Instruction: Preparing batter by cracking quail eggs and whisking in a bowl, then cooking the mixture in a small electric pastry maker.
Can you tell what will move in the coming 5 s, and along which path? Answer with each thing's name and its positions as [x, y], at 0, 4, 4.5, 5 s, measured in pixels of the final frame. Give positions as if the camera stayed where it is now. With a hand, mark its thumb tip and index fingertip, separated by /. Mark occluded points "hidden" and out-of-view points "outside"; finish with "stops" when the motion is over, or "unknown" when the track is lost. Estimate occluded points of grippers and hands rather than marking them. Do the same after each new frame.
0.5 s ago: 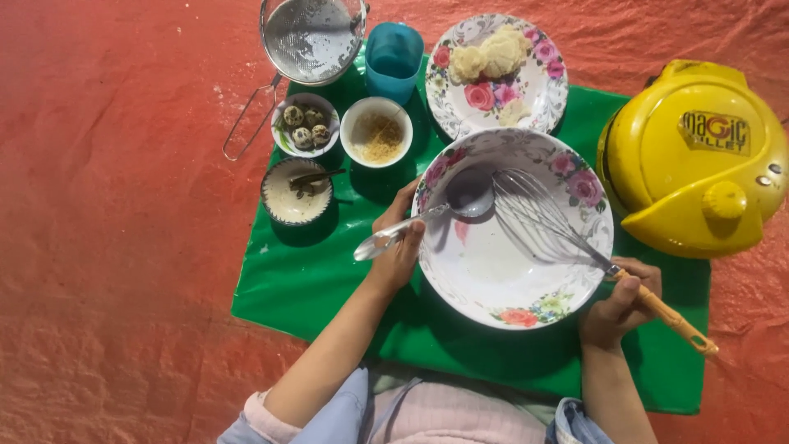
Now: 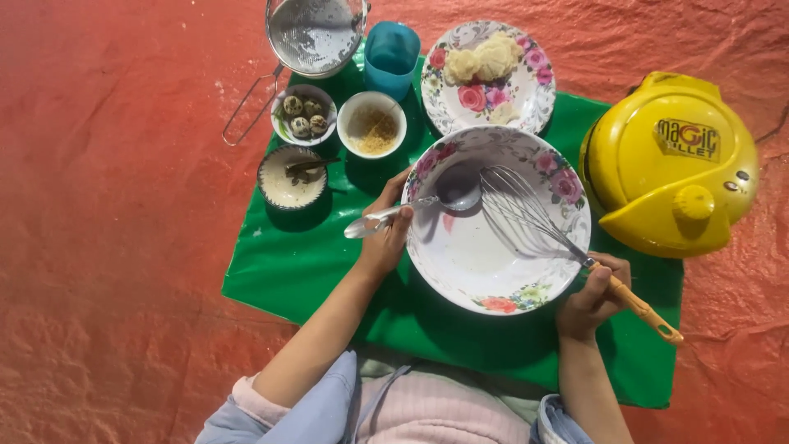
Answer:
low table with green cover: [446, 257] [464, 228] [461, 229] [466, 222]
left hand: [413, 203]/[422, 165] [249, 162]/[264, 186] [249, 160]/[260, 190] [248, 154]/[273, 179]

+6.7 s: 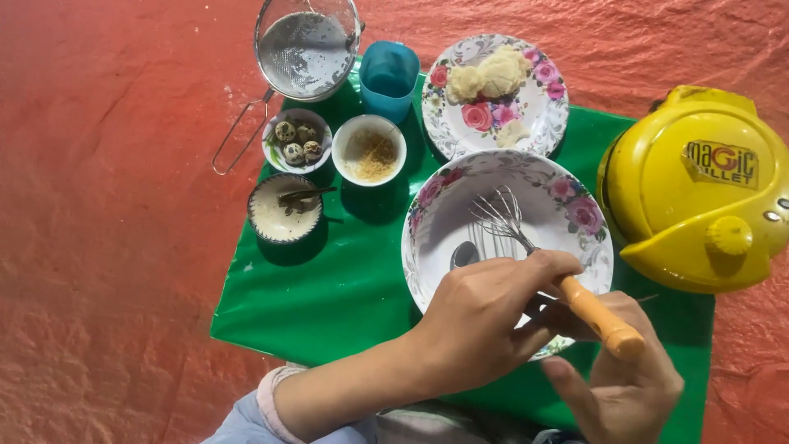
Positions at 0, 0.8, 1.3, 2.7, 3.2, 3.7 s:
wire whisk with wooden handle: [549, 268] [398, 221] [383, 234] [374, 241] [377, 237] [386, 238]
steel ladle: [533, 300] [560, 312] [594, 270] [521, 285] [563, 255] [544, 297]
left hand: [554, 318]/[570, 262] [394, 216]/[405, 226] [335, 244]/[362, 243] [325, 244]/[350, 242] [326, 243]/[351, 240] [344, 234]/[365, 232]
right hand: [552, 356]/[580, 306] [627, 345]/[655, 316] [673, 283]/[666, 287] [623, 296]/[597, 311] [644, 289]/[621, 291] [667, 284]/[635, 290]

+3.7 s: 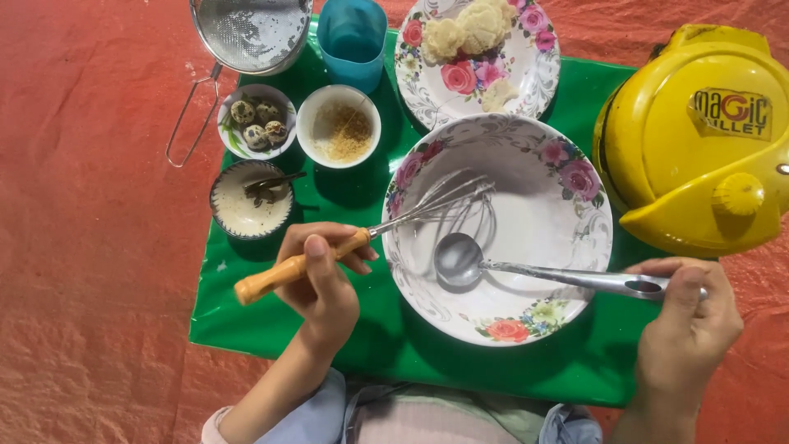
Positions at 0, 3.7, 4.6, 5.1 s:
wire whisk with wooden handle: [370, 233] [416, 228] stops
steel ladle: [549, 274] [544, 209] stops
left hand: [317, 239]/[342, 232] [313, 316]/[303, 285] [412, 247]/[404, 213] [424, 261]/[401, 209]
right hand: [689, 263]/[651, 269] outside [656, 259]/[725, 239] [656, 221]/[713, 172]

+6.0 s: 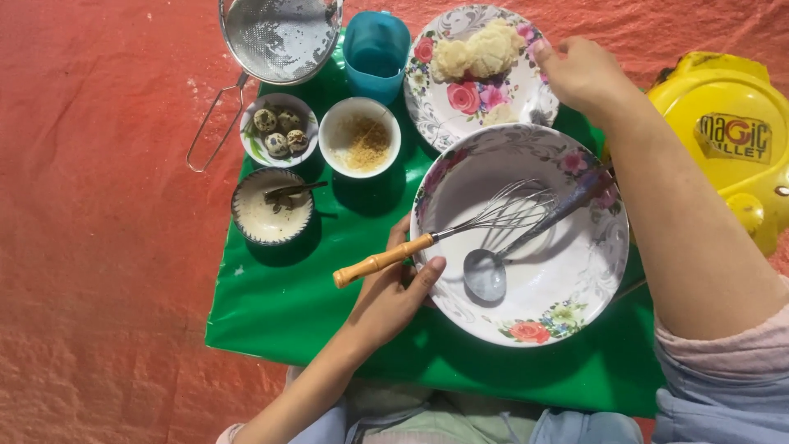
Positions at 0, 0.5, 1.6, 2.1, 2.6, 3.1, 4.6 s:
wire whisk with wooden handle: [434, 238] [434, 238] [409, 246] [408, 247] [416, 243] [417, 239] [437, 235]
steel ladle: [542, 224] [542, 224] [611, 269] [595, 261] [599, 254] [602, 255] [608, 259]
small dark metal spoon: [293, 190] [293, 190] [293, 190] [293, 190] [293, 190] [293, 190] [317, 197]
left hand: [441, 264]/[417, 213] [438, 259]/[414, 204] [378, 243]/[412, 216] [377, 228]/[412, 216] [387, 272]/[372, 223] [370, 245]/[374, 217] [321, 217]/[320, 197]
right hand: [542, 49]/[559, 56] [633, 164]/[611, 144] [656, 284]/[649, 275] [683, 279]/[658, 274] [720, 282]/[701, 259] [709, 278]/[685, 266] [738, 291]/[717, 254]

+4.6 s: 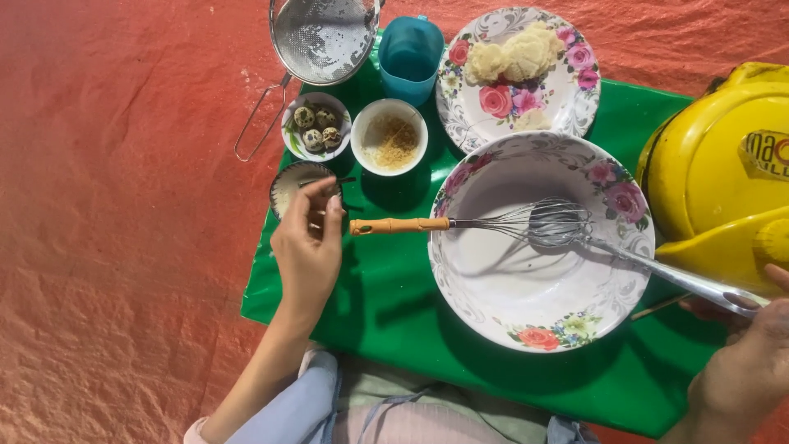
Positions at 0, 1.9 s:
small dark metal spoon: [333, 181] [270, 217]
left hand: [338, 201]/[338, 181] [273, 233]/[240, 216]
right hand: outside/[775, 262] outside/[784, 317]

